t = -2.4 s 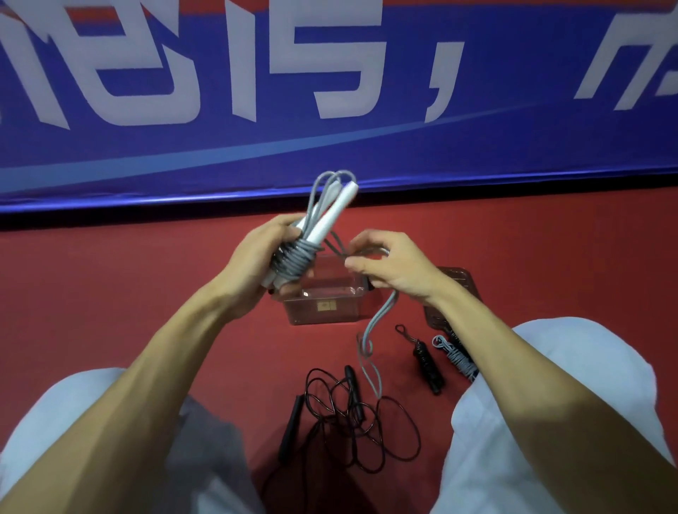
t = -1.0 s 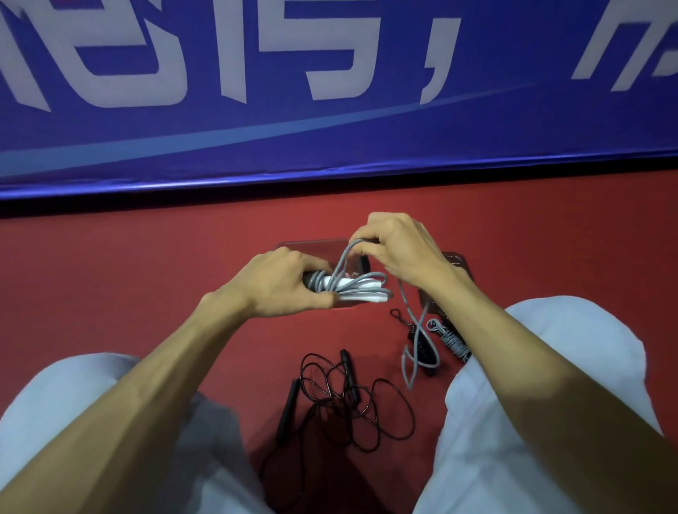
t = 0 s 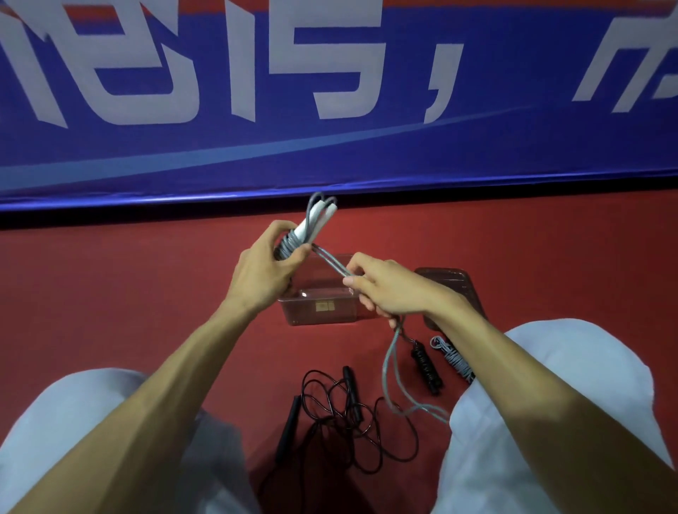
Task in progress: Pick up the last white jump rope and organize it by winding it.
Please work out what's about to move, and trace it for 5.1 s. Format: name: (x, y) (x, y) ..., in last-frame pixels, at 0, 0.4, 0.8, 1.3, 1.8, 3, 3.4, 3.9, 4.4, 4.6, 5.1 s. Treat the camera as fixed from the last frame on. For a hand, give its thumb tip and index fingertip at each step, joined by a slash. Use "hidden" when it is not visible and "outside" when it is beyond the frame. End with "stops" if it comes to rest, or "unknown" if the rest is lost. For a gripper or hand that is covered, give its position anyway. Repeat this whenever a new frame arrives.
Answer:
white-handled jump rope with gray cord: (298, 238) (324, 282) (338, 303) (323, 262) (306, 247) (328, 274) (313, 254) (305, 261) (331, 313) (337, 310) (338, 305)
left hand: (312, 242)/(305, 231) (326, 298)/(322, 275) (347, 322)/(322, 308) (335, 253)/(329, 213) (320, 237)/(316, 236) (342, 277)/(354, 273) (323, 240)/(333, 234) (314, 268)/(305, 248) (345, 331)/(335, 310) (354, 321)/(340, 319) (372, 315)/(347, 322)
right hand: (342, 279)/(350, 282) (343, 283)/(334, 282) (342, 265)/(344, 262) (357, 255)/(357, 275) (348, 272)/(351, 287) (369, 269)/(362, 286) (344, 270)/(352, 286) (354, 283)/(358, 274) (331, 280)/(343, 278) (344, 269)/(347, 269) (335, 265)/(334, 274)

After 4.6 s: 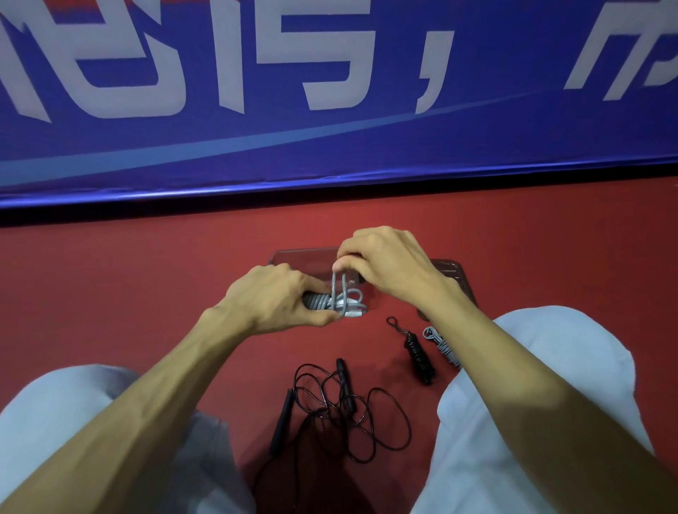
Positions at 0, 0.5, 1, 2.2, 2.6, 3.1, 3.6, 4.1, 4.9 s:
white-handled jump rope with gray cord: (324, 302) (325, 297) (304, 269) (310, 276) (316, 271) (305, 267) (309, 272) (313, 272) (316, 272)
left hand: (342, 313)/(328, 311) (357, 306)/(334, 314) (315, 244)/(328, 222) (319, 246)/(331, 253) (314, 229)/(332, 257) (308, 225)/(322, 258) (324, 235)/(335, 244) (326, 242)/(334, 238) (328, 278)/(330, 261)
right hand: (331, 260)/(334, 260) (322, 256)/(321, 265) (332, 244)/(346, 284) (344, 225)/(339, 207) (347, 215)/(348, 197) (336, 232)/(339, 239) (344, 233)/(351, 248) (326, 236)/(327, 226) (356, 226)/(344, 227)

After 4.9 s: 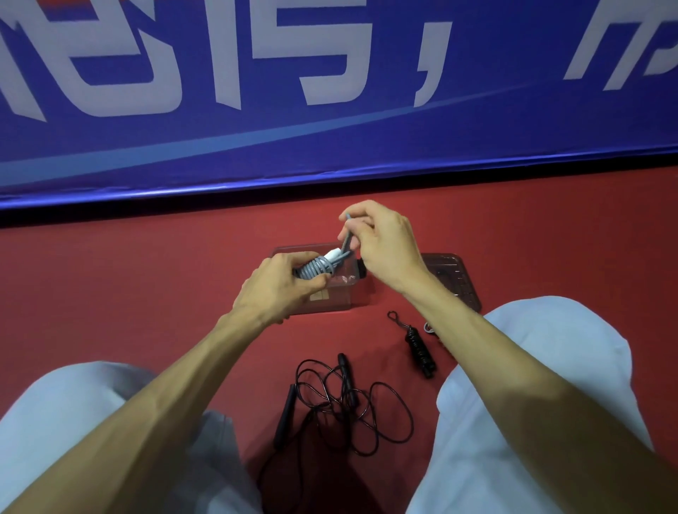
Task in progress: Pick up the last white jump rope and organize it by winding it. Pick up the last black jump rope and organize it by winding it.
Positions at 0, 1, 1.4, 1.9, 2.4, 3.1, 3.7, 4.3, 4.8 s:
white-handled jump rope with gray cord: (316, 268) (384, 256) (407, 289) (421, 317) (433, 342) stops
black jump rope: (335, 405) (335, 405) (335, 405) (335, 405) (342, 409) (347, 330) (314, 308) (302, 311) (315, 298)
left hand: (327, 273)/(330, 256) (382, 247)/(393, 242) (395, 288)/(394, 279) (353, 336)/(364, 334) (349, 358)/(341, 363) (309, 253)/(312, 253) (286, 222)/(280, 264) (198, 201)/(228, 216) (305, 249)/(318, 252)
right hand: (355, 221)/(343, 222) (387, 242)/(388, 231) (411, 279)/(408, 281) unknown

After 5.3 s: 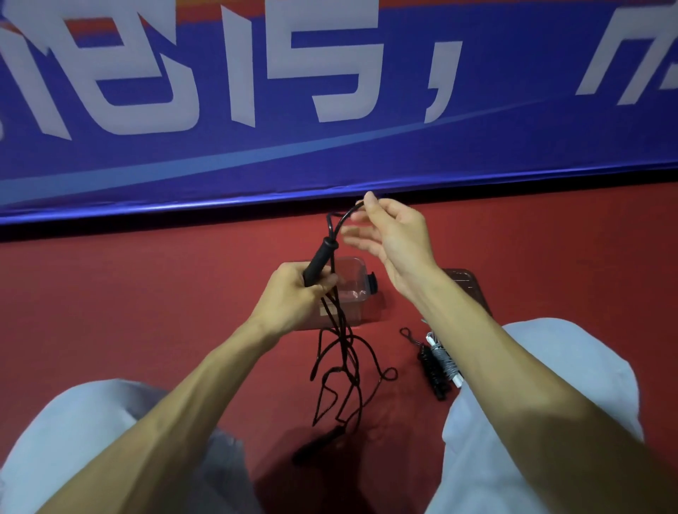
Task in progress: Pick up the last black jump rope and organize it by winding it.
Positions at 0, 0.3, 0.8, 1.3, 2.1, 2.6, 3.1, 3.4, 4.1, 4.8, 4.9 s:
black jump rope: (339, 323) (317, 316) (300, 307) (315, 294) (338, 303) (336, 292) (319, 297) (315, 293) (348, 305) (304, 306) (307, 307)
left hand: (333, 276)/(327, 291) (300, 247)/(307, 253) (207, 214)/(209, 219) (253, 210)/(259, 212) (344, 283)/(356, 278) (307, 237)/(311, 241) (237, 206)/(250, 201) (259, 211)/(278, 220) (350, 285)/(350, 293) (256, 220)/(267, 223) (257, 221)/(274, 222)
right hand: (365, 200)/(355, 212) (317, 298)/(320, 306) (355, 338)/(361, 336) (317, 320)/(311, 318) (376, 200)/(369, 208) (356, 230)/(343, 237) (335, 293)/(325, 302) (338, 255)/(330, 252) (385, 208)/(379, 209) (323, 289)/(312, 288) (329, 283)/(318, 285)

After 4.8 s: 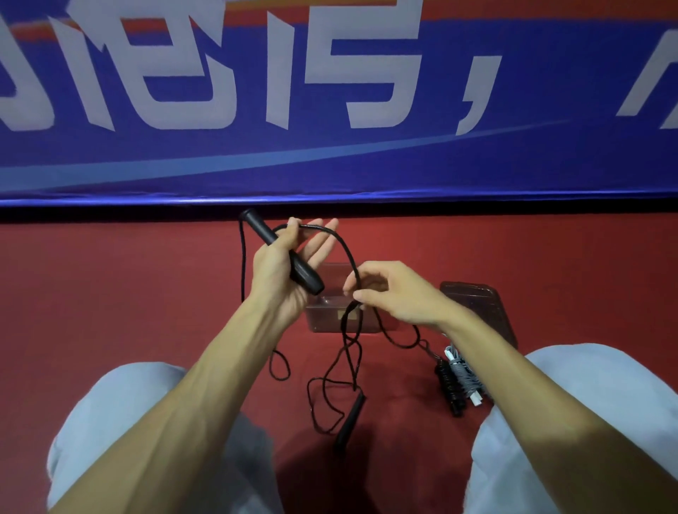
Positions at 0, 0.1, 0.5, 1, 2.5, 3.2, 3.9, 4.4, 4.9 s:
black jump rope: (350, 309) (352, 310) (363, 303) (358, 312) (342, 323) (376, 293) (367, 322) (361, 321) (353, 314)
left hand: (298, 220)/(310, 224) (299, 221)/(316, 224) (367, 269)/(372, 275) (366, 264)/(362, 271) (295, 226)/(308, 230) (364, 299)/(350, 310) (332, 249)/(345, 262) (278, 236)/(289, 235) (359, 270)/(365, 274)
right hand: (356, 293)/(346, 292) (362, 288)/(352, 289) (379, 251)/(383, 239) (375, 251)/(374, 269) (361, 285)/(355, 286) (419, 225)/(424, 233) (379, 280)/(364, 273) (361, 312)/(358, 310) (383, 251)/(385, 249)

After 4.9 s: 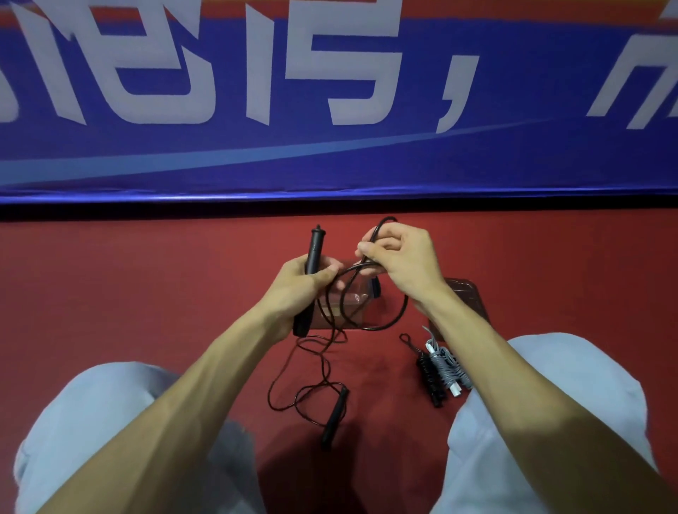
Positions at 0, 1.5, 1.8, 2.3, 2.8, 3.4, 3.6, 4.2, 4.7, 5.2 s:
black jump rope: (332, 309) (341, 313) (338, 295) (293, 318) (340, 308) (353, 310) (349, 310) (336, 311) (342, 308) (360, 307)
left hand: (338, 266)/(344, 270) (317, 240)/(317, 241) (310, 233)/(310, 234) (251, 213)/(264, 213) (346, 272)/(351, 282) (352, 267)/(353, 262) (331, 240)/(332, 238) (265, 217)/(269, 215) (342, 276)/(352, 266) (356, 276)/(361, 275)
right hand: (361, 247)/(363, 245) (346, 261)/(337, 274) (356, 283)/(349, 295) (366, 288)/(352, 291) (384, 224)/(380, 216) (385, 227)/(386, 230) (358, 263)/(353, 251) (344, 283)/(337, 283) (390, 221)/(387, 212) (405, 214)/(406, 214)

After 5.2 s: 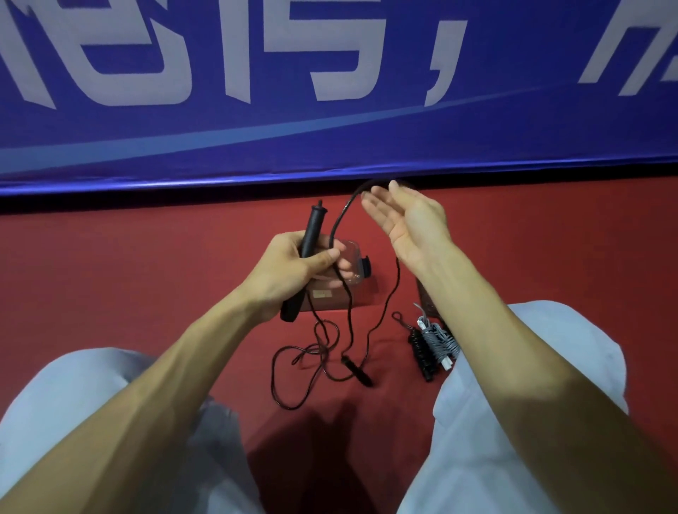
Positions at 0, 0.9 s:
black jump rope: (343, 284) (319, 276)
left hand: (337, 252)/(342, 251) (253, 191)/(263, 194)
right hand: (386, 187)/(387, 187) (339, 228)/(331, 231)

